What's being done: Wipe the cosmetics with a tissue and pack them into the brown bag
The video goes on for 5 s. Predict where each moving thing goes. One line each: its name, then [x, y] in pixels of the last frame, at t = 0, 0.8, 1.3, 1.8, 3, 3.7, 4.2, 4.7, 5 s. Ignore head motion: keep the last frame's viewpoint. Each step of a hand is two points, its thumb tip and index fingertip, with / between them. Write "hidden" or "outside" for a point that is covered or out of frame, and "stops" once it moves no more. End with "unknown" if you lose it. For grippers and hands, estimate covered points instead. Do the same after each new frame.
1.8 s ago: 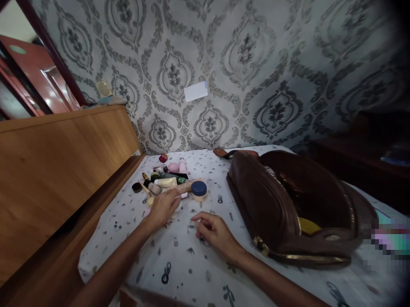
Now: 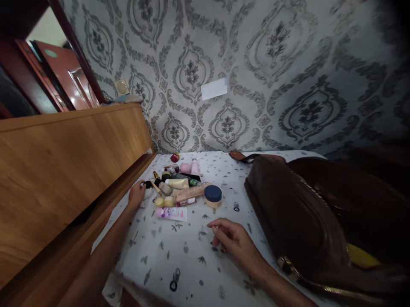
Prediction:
white tissue: [148, 194] hidden hidden hidden [155, 186] hidden hidden hidden [154, 195]
left hand: [146, 183]/[145, 181] [170, 170]/[169, 166] [161, 170]/[160, 166] [160, 171]/[160, 169] [159, 174]/[157, 173] [158, 195]/[157, 199] [158, 196]/[158, 195] [156, 203]/[159, 203] [152, 197]/[153, 195]
right hand: [210, 227]/[207, 229] [209, 227]/[206, 236] [208, 227]/[206, 236] [207, 228]/[206, 237] [209, 236]/[204, 239] [208, 241]/[201, 241] [210, 241]/[202, 243] [208, 236]/[207, 247] [208, 235]/[206, 245]

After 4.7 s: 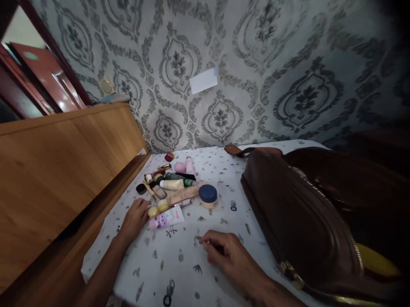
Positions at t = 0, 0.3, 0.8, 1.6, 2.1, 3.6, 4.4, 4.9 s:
amber bottle with white cap: [155, 175] [155, 175] [155, 175] [162, 176] [194, 241] [203, 229] [210, 245] [213, 238]
white tissue: hidden [146, 199] hidden hidden [156, 231] hidden [196, 225] [197, 241]
left hand: [148, 208]/[152, 207] [144, 202]/[146, 199] [145, 181]/[145, 176] [150, 182]/[153, 176] [162, 237]/[167, 222] unknown
right hand: [202, 242]/[201, 254] [201, 241]/[200, 252] [200, 241]/[202, 253] [203, 236]/[200, 222] [194, 261]/[192, 237] [195, 244]/[201, 231] [209, 227]/[198, 214] [216, 215]/[209, 212]

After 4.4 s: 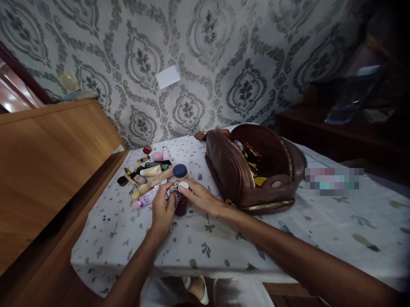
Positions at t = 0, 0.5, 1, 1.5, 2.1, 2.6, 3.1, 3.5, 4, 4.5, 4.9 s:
amber bottle with white cap: [181, 201] [184, 197] [184, 204] [181, 200] [182, 199] [183, 198] [176, 204] [178, 196] [178, 197] [178, 193] [180, 200]
white tissue: [172, 192] [174, 204] [184, 190] hidden hidden [181, 203] [175, 201] [173, 207] [175, 193] [168, 204] [177, 190]
left hand: [173, 192]/[175, 185] [171, 209]/[179, 205] [177, 199]/[185, 191] [169, 208]/[176, 204] [170, 209]/[177, 204] [174, 211]/[185, 205] [168, 210]/[178, 203] [167, 216]/[178, 208] [168, 203]/[180, 197] [159, 212]/[172, 206] [169, 198]/[180, 193]
right hand: [178, 187]/[172, 184] [184, 180]/[181, 181] [182, 185]/[181, 184] [182, 183]/[183, 183] [182, 184]/[180, 181] [181, 186]/[178, 182] [177, 189]/[175, 185] [178, 187]/[182, 187] [180, 187]/[176, 180] [184, 183]/[182, 181] [176, 182]/[178, 185]

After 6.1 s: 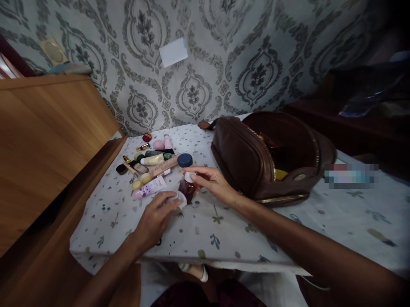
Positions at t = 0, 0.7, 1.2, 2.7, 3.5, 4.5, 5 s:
amber bottle with white cap: [187, 188] [180, 183] [184, 183] [181, 180] [180, 183] [181, 190] [180, 189]
white tissue: [179, 200] [176, 197] [185, 183] [177, 180] [180, 180] [183, 182] [168, 196]
left hand: [169, 205]/[184, 202] [170, 204]/[182, 200] [176, 186]/[187, 183] [170, 183]/[179, 181] [172, 182]/[182, 181] [176, 182]/[186, 183] [165, 197]/[170, 190]
right hand: [189, 176]/[182, 171] [180, 166]/[185, 168] [184, 170]/[183, 167] [185, 173]/[186, 173] stops

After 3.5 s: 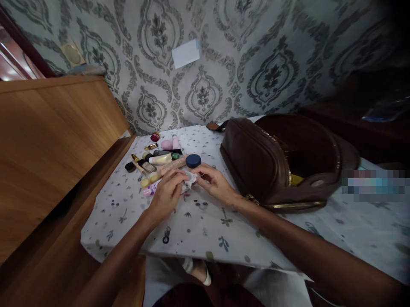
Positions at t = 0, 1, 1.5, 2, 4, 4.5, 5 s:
amber bottle with white cap: [188, 183] [189, 190] [188, 189] [188, 196] [187, 189] [262, 138] [327, 131]
white tissue: [189, 180] [192, 182] [175, 196] [180, 187] [177, 212] [202, 181] [203, 192]
left hand: [181, 182]/[191, 182] [184, 182]/[194, 183] [172, 196]/[177, 189] [177, 188]/[183, 180] [181, 178]/[187, 187] [202, 167]/[205, 174] [201, 181]/[196, 183]
right hand: [193, 177]/[189, 176] [193, 176]/[192, 174] [192, 176]/[190, 172] [190, 181]/[184, 176] [191, 175]/[191, 170] [276, 120]/[267, 116] [343, 108]/[333, 113]

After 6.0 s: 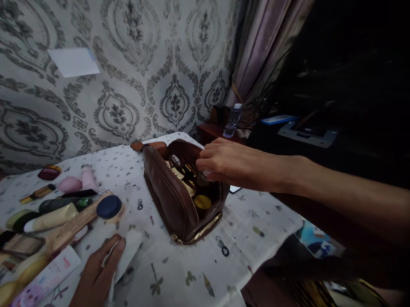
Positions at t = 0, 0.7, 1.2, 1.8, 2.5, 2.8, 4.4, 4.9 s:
white tissue: [128, 252] [128, 256] [129, 258] [122, 268] [81, 249] [78, 246] hidden outside
beige foundation bottle with black cap: [19, 244] [19, 244] [19, 244] [19, 244] [19, 244] [19, 244] [31, 240] [17, 237]
left hand: [119, 247]/[116, 237] [119, 248]/[115, 242] [121, 252]/[117, 242] [128, 241]/[122, 262] [80, 229]/[88, 239] [70, 230]/[85, 229] [28, 227]/[20, 226] [10, 230]/outside
right hand: [204, 176]/[207, 178] [206, 176]/[207, 182] [201, 178]/[206, 185] [179, 210]/[174, 215] [79, 232]/[97, 242] [78, 242]/[93, 250] [78, 253]/[87, 264] [77, 254]/[83, 261]

